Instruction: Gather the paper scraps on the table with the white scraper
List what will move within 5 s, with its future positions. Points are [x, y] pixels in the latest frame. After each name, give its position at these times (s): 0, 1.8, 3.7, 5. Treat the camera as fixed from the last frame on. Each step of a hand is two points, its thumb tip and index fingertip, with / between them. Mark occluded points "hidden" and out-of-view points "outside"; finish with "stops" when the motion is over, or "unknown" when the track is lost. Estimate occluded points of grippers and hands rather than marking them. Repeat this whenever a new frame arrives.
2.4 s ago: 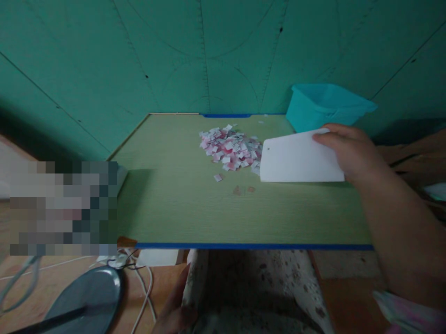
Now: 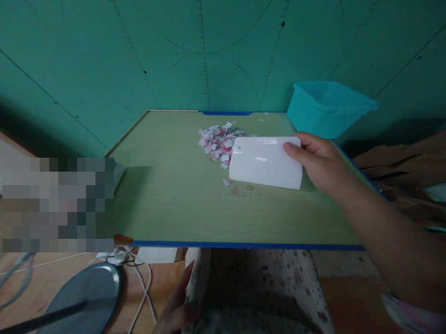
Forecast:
small bunch of pinkish paper scraps: [238, 188] [234, 191] [237, 197] [237, 196]

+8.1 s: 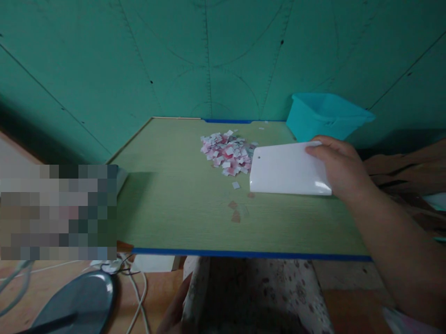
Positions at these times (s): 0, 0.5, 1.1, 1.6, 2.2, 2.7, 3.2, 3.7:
white plastic scraper: [289, 169] [276, 171] [258, 181] [254, 190] [251, 195] [250, 198] [246, 210] [245, 216]
small bunch of pinkish paper scraps: [237, 211] [237, 211] [237, 213] [239, 220] [238, 223] [237, 230] [236, 240] [235, 242]
right hand: [305, 149]/[310, 155] [291, 155]/[296, 159] [276, 165]/[276, 173] [273, 175]/[271, 180] [270, 189]/[276, 192] [270, 191]/[275, 193] [266, 202]/[275, 203] [264, 207]/[272, 207]

